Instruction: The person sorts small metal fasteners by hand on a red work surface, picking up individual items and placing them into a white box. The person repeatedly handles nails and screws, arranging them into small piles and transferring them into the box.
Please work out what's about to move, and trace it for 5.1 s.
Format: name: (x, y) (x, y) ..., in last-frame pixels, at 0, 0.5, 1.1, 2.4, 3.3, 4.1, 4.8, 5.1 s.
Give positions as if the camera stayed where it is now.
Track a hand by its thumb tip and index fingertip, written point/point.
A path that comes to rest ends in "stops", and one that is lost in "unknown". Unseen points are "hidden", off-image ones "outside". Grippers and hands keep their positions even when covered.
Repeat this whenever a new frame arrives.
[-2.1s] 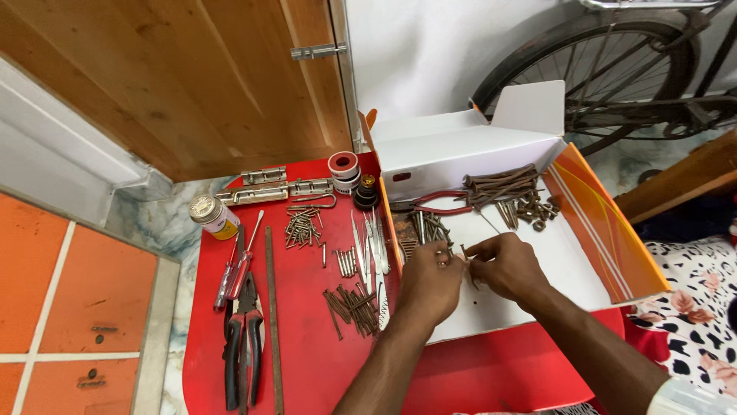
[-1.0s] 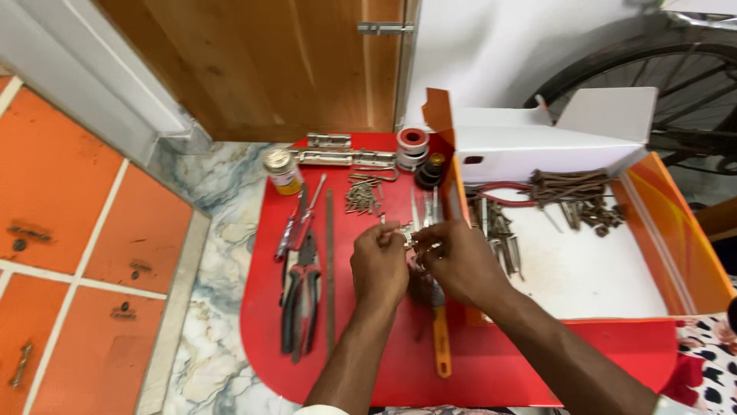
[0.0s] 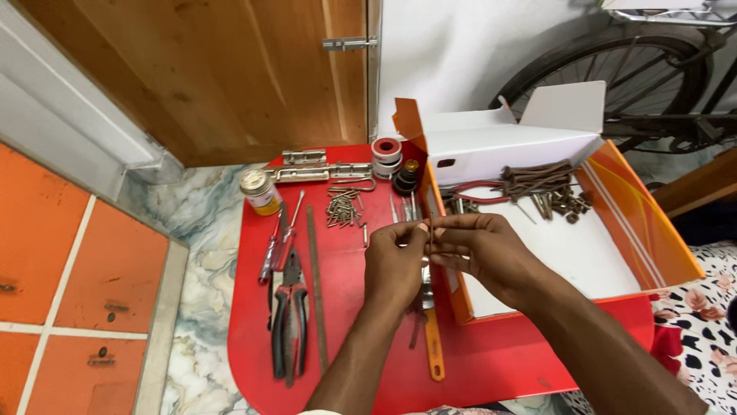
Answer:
rusty nail: (431, 235) (492, 251) hidden hidden hidden hidden hidden hidden
rusty nail: hidden hidden hidden (389, 260) (496, 238) hidden hidden hidden
left hand: (423, 228)/(428, 234) (492, 228)/(480, 221) (496, 223)/(488, 218) (378, 255)/(382, 253) (505, 244)/(495, 251) (460, 221)/(453, 214) (377, 254)/(372, 246) (394, 231)/(404, 234)
right hand: (443, 233)/(429, 227) (500, 248)/(497, 245) (493, 237)/(480, 220) (403, 245)/(397, 240) (501, 244)/(496, 234) (463, 229)/(453, 218) (400, 272)/(395, 269) (411, 237)/(404, 225)

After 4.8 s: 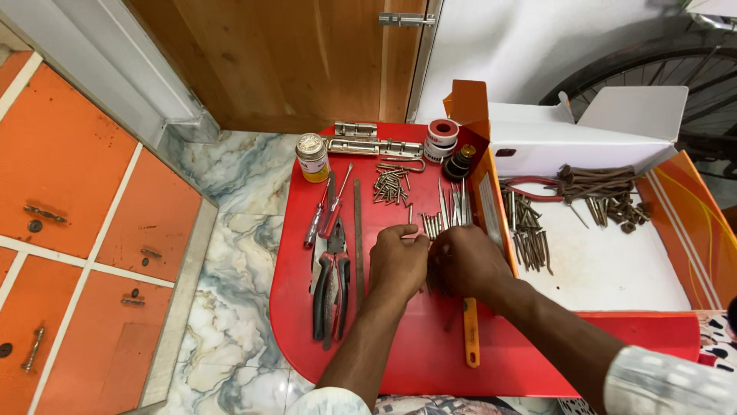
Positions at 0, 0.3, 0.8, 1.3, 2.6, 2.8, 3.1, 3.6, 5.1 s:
rusty nail: hidden (454, 227) (563, 233) (539, 240) hidden hidden hidden hidden hidden
rusty nail: hidden hidden hidden hidden hidden (430, 250) (476, 234) (545, 259) hidden
left hand: (422, 238)/(415, 230) (445, 218)/(453, 222) (554, 225)/(544, 218) (561, 244)/(549, 242) (417, 255)/(411, 248) (422, 249)/(418, 244) (472, 224)/(470, 225) (527, 228)/(526, 222) (414, 256)/(407, 247)
right hand: (440, 260)/(434, 256) (461, 226)/(453, 214) (568, 229)/(563, 219) (551, 250)/(539, 239) (446, 269)/(442, 270) (438, 261)/(436, 264) (487, 238)/(475, 227) (548, 261)/(549, 253) (437, 260)/(443, 249)

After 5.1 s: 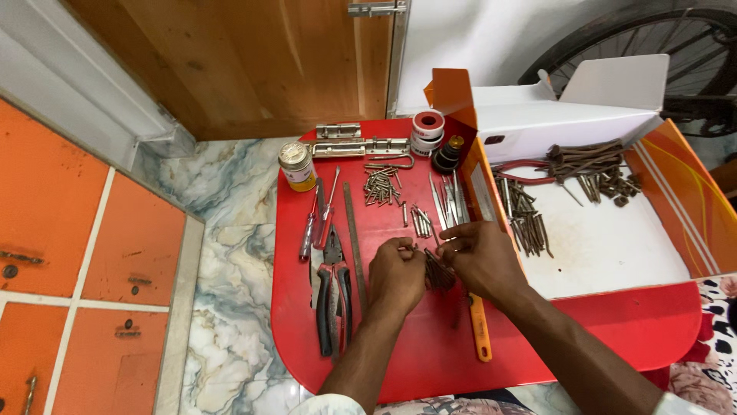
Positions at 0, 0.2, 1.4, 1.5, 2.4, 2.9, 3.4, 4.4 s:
rusty nail: (434, 256) (453, 240) (542, 242) (541, 242) hidden hidden hidden hidden
rusty nail: hidden hidden hidden hidden hidden (435, 257) (472, 221) hidden
left hand: (418, 251)/(410, 242) (441, 229)/(439, 227) (568, 221)/(558, 224) (563, 216)/(554, 216) (419, 262)/(410, 249) (431, 264)/(419, 248) (465, 210)/(471, 211) (556, 186)/(566, 211)
right hand: (442, 252)/(447, 240) (463, 247)/(454, 240) (548, 239)/(542, 234) (552, 240)/(542, 235) (450, 253)/(459, 246) (445, 271)/(453, 268) (487, 230)/(474, 226) (551, 205)/(540, 206)

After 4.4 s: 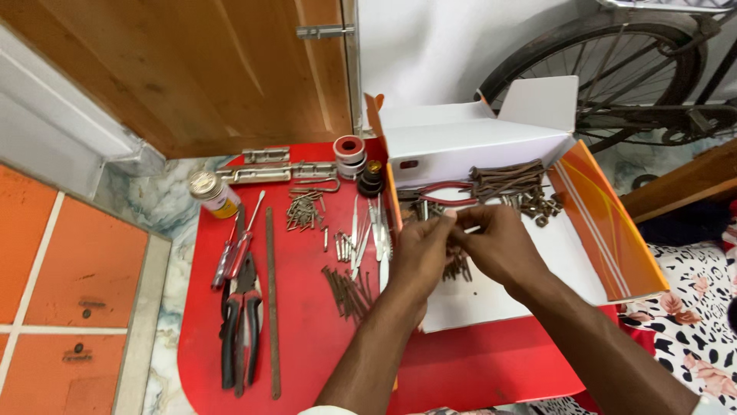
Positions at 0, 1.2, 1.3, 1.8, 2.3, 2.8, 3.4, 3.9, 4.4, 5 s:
rusty nail: hidden hidden hidden hidden (438, 221) (463, 251) hidden hidden hidden hidden
left hand: (447, 213)/(462, 237) (346, 266)/(355, 275) (352, 267)/(361, 277) (349, 252)/(352, 257) (427, 208)/(427, 206) (429, 211)/(427, 204) (333, 269)/(338, 270) (341, 278)/(339, 274) (347, 246)/(366, 255) (461, 211)/(470, 242)
right hand: (450, 231)/(445, 231) (354, 295)/(363, 281) (355, 287)/(365, 275) (366, 272)/(365, 262) (452, 224)/(445, 210) (462, 238)/(459, 236) (363, 279)/(365, 264) (349, 298)/(355, 288) (369, 255)/(360, 248) (466, 247)/(462, 235)

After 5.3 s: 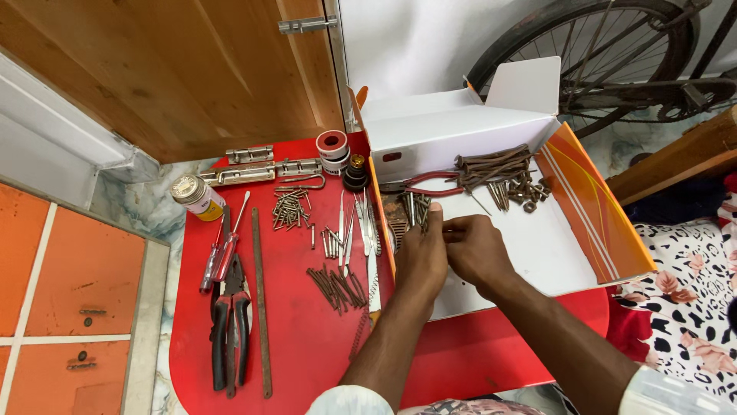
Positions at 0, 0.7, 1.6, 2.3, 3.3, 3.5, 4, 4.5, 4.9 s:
left hand: (435, 206)/(440, 238) (315, 210)/(336, 231) (329, 261)/(329, 288) (334, 258)/(329, 260) (443, 223)/(453, 254) (449, 220)/(457, 249) (421, 211)/(415, 220) (350, 238)/(350, 239) (346, 266)/(335, 269)
right hand: (445, 245)/(444, 234) (342, 242)/(335, 228) (340, 273)/(348, 271) (334, 270)/(342, 267) (453, 261)/(439, 251) (449, 252)/(437, 245) (398, 240)/(390, 227) (336, 277)/(336, 263) (329, 290)/(341, 279)

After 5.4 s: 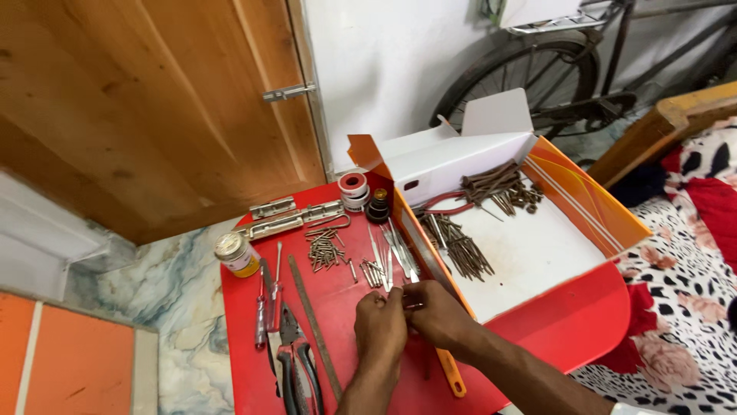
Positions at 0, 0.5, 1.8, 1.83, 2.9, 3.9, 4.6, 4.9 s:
left hand: (397, 288)/(390, 300) (392, 289)/(377, 290) (491, 227)/(472, 227) (490, 227)/(471, 227) (370, 278)/(374, 276) (389, 266)/(386, 255) (484, 233)/(473, 229) (478, 231)/(458, 231)
right hand: (404, 317)/(387, 306) (398, 312)/(391, 313) (494, 232)/(477, 227) (495, 233)/(477, 226) (406, 278)/(388, 270) (397, 275)/(385, 263) (493, 241)/(480, 229) (490, 246)/(475, 235)

